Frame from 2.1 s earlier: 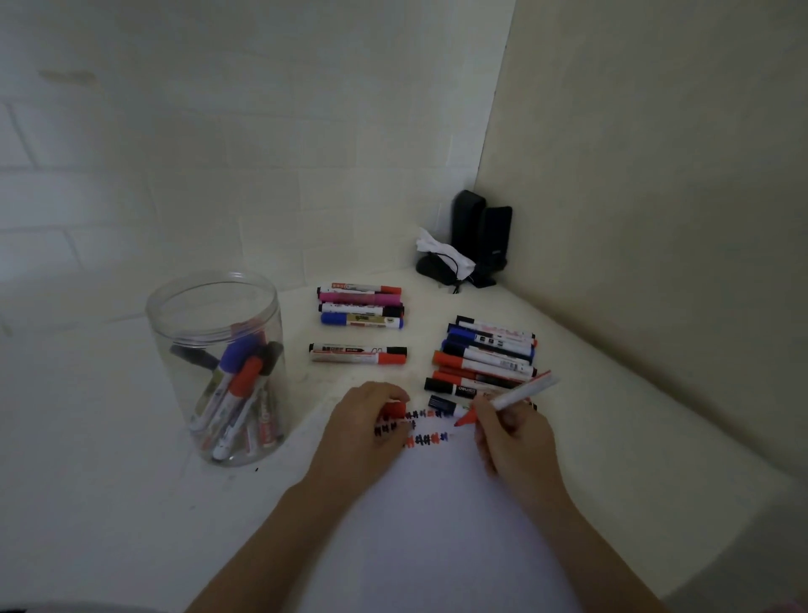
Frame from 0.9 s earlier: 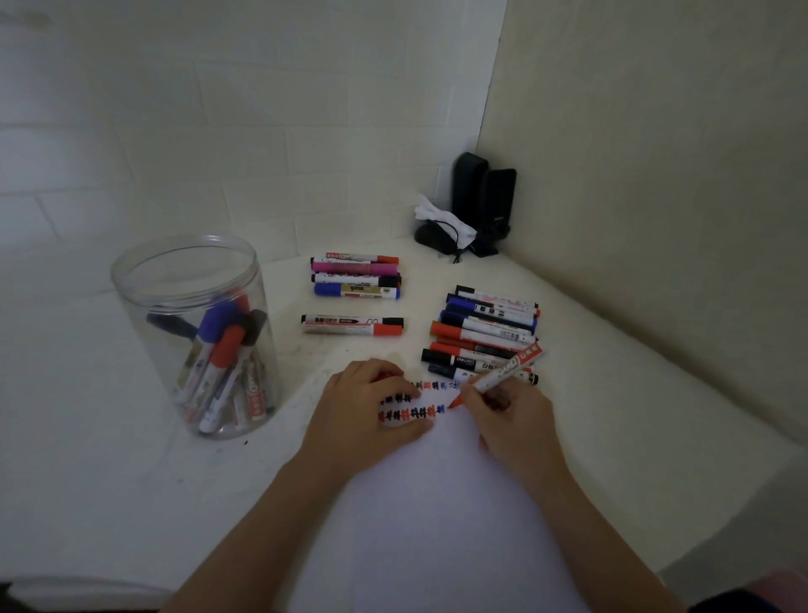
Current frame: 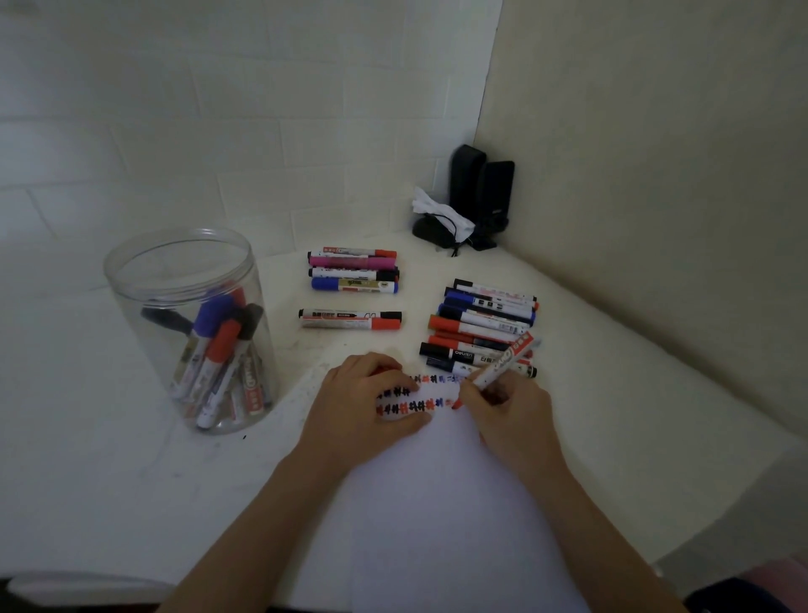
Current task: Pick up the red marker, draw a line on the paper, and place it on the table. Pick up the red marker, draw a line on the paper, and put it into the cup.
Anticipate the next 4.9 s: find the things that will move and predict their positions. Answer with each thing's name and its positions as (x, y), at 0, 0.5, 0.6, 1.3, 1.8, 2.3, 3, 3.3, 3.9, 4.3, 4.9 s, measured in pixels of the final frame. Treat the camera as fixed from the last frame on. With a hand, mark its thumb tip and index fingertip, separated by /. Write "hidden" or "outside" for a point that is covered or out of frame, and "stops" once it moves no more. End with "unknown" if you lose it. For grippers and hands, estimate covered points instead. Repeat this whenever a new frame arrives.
red marker: (497, 368) (510, 379) (505, 381) (508, 379) (514, 378) (526, 368) (465, 374) (457, 376) (458, 385) (426, 389) (478, 338)
left hand: (426, 411)/(415, 382) (427, 411)/(416, 381) (427, 412)/(416, 382) (429, 413)/(418, 381) (380, 380)/(406, 365) (406, 384)/(408, 365) (396, 386)/(410, 374) (394, 386)/(408, 375) (401, 392)/(408, 376) (379, 370)/(379, 354) (355, 323)/(362, 302)
right hand: (464, 376)/(465, 387) (474, 376)/(472, 377) (470, 379)/(469, 383) (473, 379)/(472, 383) (482, 379)/(479, 388) (488, 358)/(482, 369) (436, 363)/(432, 379) (423, 369)/(422, 383) (431, 370)/(423, 384) (440, 395)/(432, 390) (499, 341)/(494, 327)

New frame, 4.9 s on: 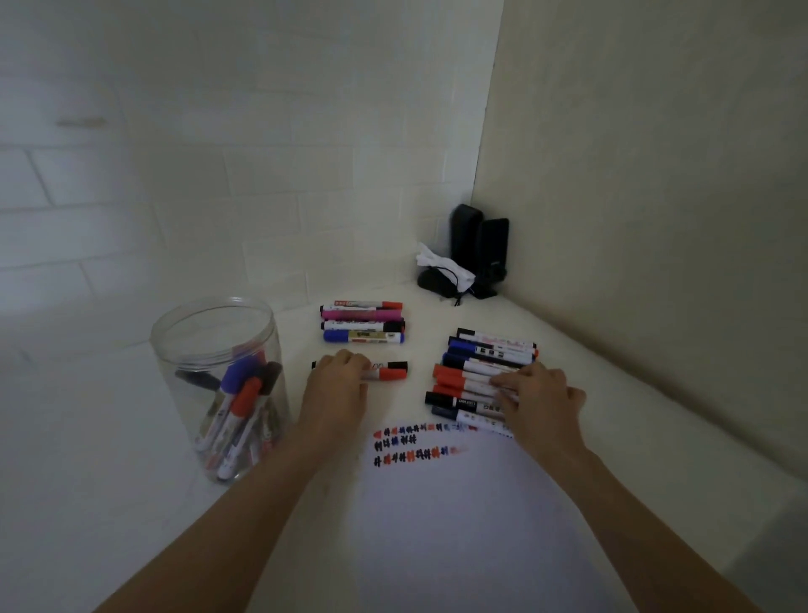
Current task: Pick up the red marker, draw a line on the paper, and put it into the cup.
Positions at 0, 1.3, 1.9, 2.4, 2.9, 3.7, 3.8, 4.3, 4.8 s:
red marker: (362, 374) (478, 439) (468, 436) (521, 415) (509, 412) (502, 415) (500, 415) (500, 416) (523, 408)
left hand: (364, 374)/(370, 354) (434, 451)/(438, 437) (443, 452)/(444, 462) (450, 477)/(436, 427) (450, 462)/(438, 428) (450, 463)/(439, 428) (451, 463)/(438, 428) (451, 463)/(438, 429) (397, 420)/(403, 382)
right hand: (500, 388)/(494, 375) (452, 429)/(444, 449) (442, 426)/(435, 449) (487, 415)/(490, 422) (476, 418)/(479, 423) (472, 421)/(473, 429) (468, 423)/(470, 430) (472, 420)/(475, 433) (489, 407)/(489, 413)

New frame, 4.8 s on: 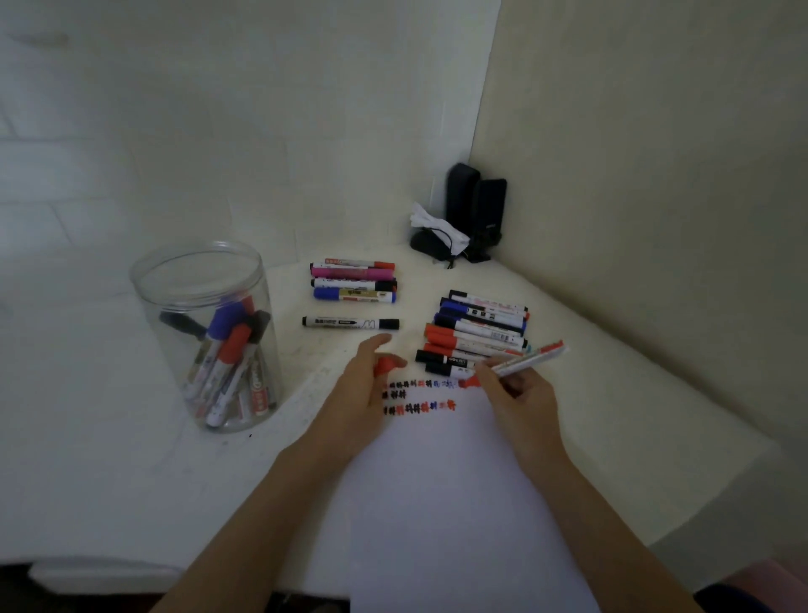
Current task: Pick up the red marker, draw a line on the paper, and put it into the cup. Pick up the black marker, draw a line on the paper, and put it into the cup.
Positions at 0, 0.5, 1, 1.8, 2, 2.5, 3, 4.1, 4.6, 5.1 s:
red marker: (513, 367) (478, 369) (434, 377) (404, 360) (374, 334) (138, 237) (210, 337) stops
black marker: (350, 322) (350, 322) (350, 322) (350, 322) (350, 322) (350, 322) (350, 322) (469, 356) (483, 372) (488, 377)
left hand: (388, 375)/(394, 338) (384, 393)/(393, 378) (384, 392)/(394, 379) (373, 343)/(366, 318) (364, 294)/(351, 261) (152, 187)/(106, 146) (381, 337)/(381, 323) (363, 358)/(361, 350) (447, 389)/(446, 397) (410, 368)/(423, 385)
right hand: (480, 365)/(480, 371) (457, 358)/(445, 372) (412, 370)/(409, 382) (434, 396)/(425, 397) (373, 378)/(374, 373) (331, 329)/(329, 330) (412, 342)/(405, 343) (433, 358)/(432, 364) (444, 369)/(442, 400) (469, 372)/(466, 375)

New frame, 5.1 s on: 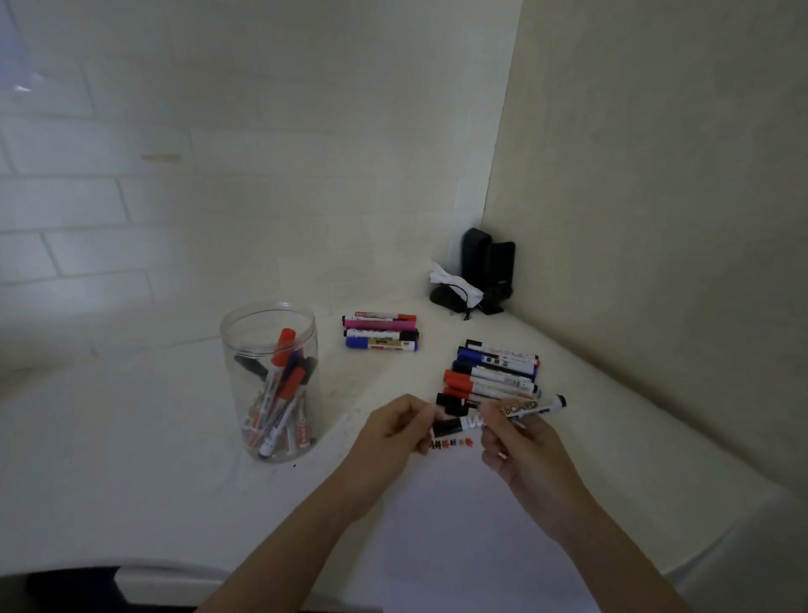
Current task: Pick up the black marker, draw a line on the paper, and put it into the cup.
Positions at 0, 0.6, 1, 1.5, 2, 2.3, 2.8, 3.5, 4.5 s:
black marker: (499, 416) (455, 447) (447, 437) (496, 445) (528, 398) (523, 399) (519, 409) (521, 408) (525, 402)
left hand: (432, 407)/(443, 422) (419, 403)/(435, 401) (432, 401)/(444, 401) (429, 411)/(430, 409) (445, 423)/(441, 417) (442, 429)/(440, 417) (440, 428)/(441, 417) (440, 428)/(441, 418) (415, 427)/(420, 413)
right hand: (481, 409)/(479, 413) (459, 443)/(442, 452) (441, 427)/(439, 459) (478, 427)/(464, 407) (495, 399)/(491, 417) (496, 401)/(491, 425) (490, 413)/(492, 430) (489, 413)/(492, 430) (490, 401)/(491, 410)

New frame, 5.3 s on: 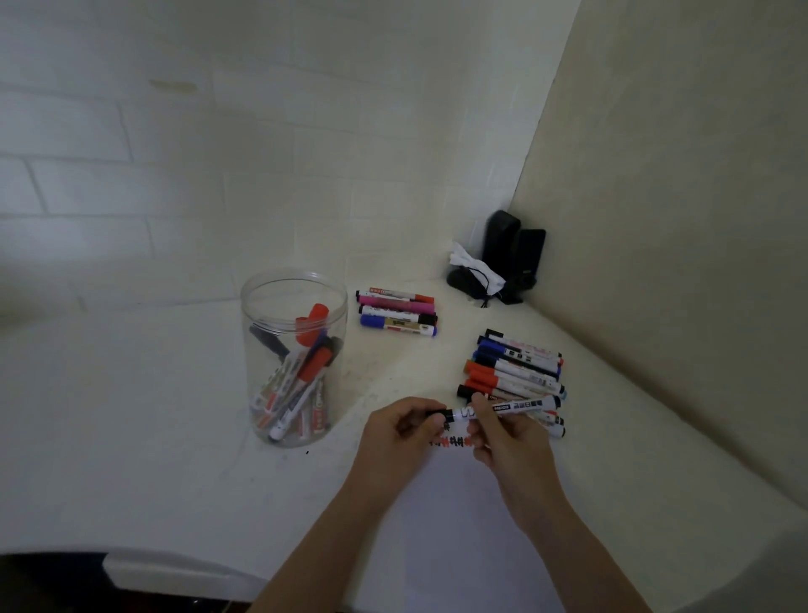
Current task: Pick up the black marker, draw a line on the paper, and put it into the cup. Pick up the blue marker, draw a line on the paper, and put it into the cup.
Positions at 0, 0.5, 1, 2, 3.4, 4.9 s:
black marker: (499, 409) (504, 414) (451, 378) (292, 379) hidden hidden
blue marker: (398, 325) (398, 325) (398, 325) (398, 325) (500, 398) (474, 427)
left hand: (437, 417)/(446, 408) (448, 424)/(452, 409) (454, 351)/(444, 320) (439, 374)/(443, 356) (471, 408)/(469, 379) (454, 390)/(474, 404)
right hand: (473, 394)/(464, 411) (478, 398)/(479, 421) (464, 429)/(465, 420) (469, 376)/(460, 361) (526, 387)/(512, 390) (479, 430)/(467, 421)

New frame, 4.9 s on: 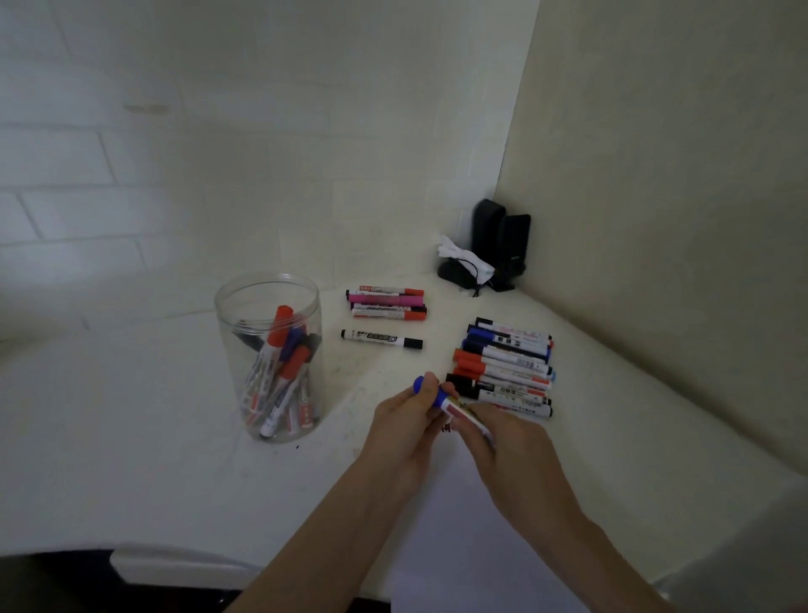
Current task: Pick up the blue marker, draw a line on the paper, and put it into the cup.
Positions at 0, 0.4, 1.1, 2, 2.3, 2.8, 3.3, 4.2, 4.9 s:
blue marker: (457, 412) (480, 423) (514, 436) (529, 393) (536, 397) (534, 389) (529, 391) (535, 391) (530, 402)
left hand: (433, 378)/(454, 390) (455, 388)/(458, 392) (418, 396)/(424, 433) (442, 410)/(439, 395) (441, 411)/(438, 396) (441, 412)/(438, 398) (440, 412)/(437, 397) (441, 411)/(437, 396) (447, 422)/(448, 408)
right hand: (455, 413)/(446, 407) (480, 423)/(465, 422) (509, 434)/(495, 421) (513, 391)/(511, 392) (514, 395)/(510, 413) (510, 396)/(510, 395) (505, 398)/(507, 399) (512, 397)/(511, 399) (510, 390)/(499, 404)

